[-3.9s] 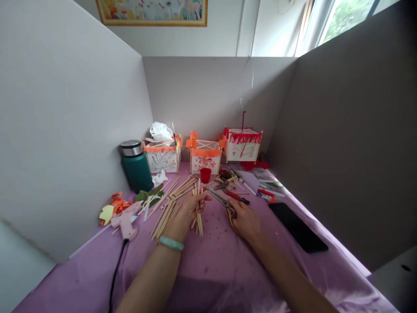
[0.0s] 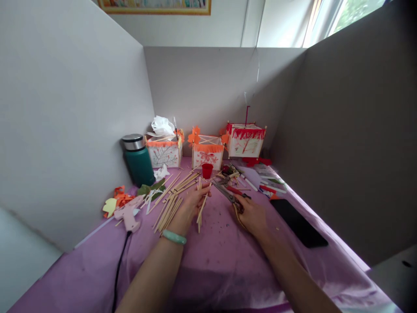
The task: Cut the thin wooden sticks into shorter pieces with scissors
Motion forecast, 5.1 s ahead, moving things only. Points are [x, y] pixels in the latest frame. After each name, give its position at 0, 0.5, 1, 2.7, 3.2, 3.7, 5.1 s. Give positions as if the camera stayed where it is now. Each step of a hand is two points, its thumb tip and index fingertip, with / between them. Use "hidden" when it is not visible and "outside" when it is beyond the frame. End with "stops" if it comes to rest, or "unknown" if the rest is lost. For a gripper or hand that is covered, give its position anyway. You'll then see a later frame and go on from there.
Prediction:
right hand: [234, 204]/[232, 194] [234, 205]/[231, 197] [234, 205]/[230, 199] [234, 206]/[230, 202] [236, 206]/[231, 207] [235, 206]/[231, 198] [236, 206]/[233, 207]

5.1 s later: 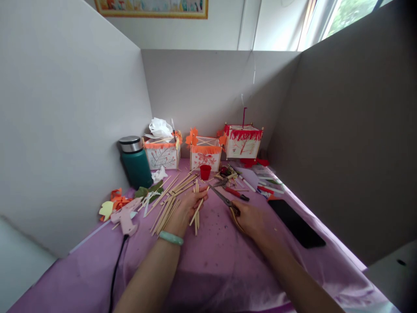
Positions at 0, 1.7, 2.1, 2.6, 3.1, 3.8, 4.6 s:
bunch of thin wooden sticks: [197, 208] [187, 201] [200, 204] [200, 205] [199, 205] [200, 208] [199, 208]
left hand: [207, 193]/[208, 189] [197, 187]/[194, 183] [210, 190]/[211, 187] [209, 189]/[212, 191] [209, 187]/[208, 187] [210, 189]/[207, 192] [210, 189]/[207, 193]
right hand: [233, 207]/[231, 209] [233, 206]/[231, 205] [235, 204]/[231, 200] [233, 205]/[229, 201] [233, 205]/[230, 199] [232, 206]/[230, 199] [232, 208]/[230, 204]

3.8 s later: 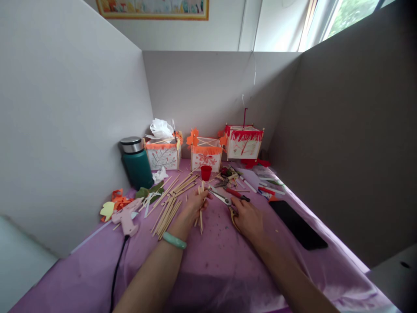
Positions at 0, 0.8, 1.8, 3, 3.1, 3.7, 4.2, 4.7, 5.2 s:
right hand: [232, 207]/[231, 200] [233, 209]/[230, 205] [233, 209]/[230, 208] [233, 210]/[230, 206] [233, 210]/[230, 205] [233, 211]/[230, 206] [232, 210]/[231, 209] [232, 209]/[230, 208] [234, 206]/[232, 200]

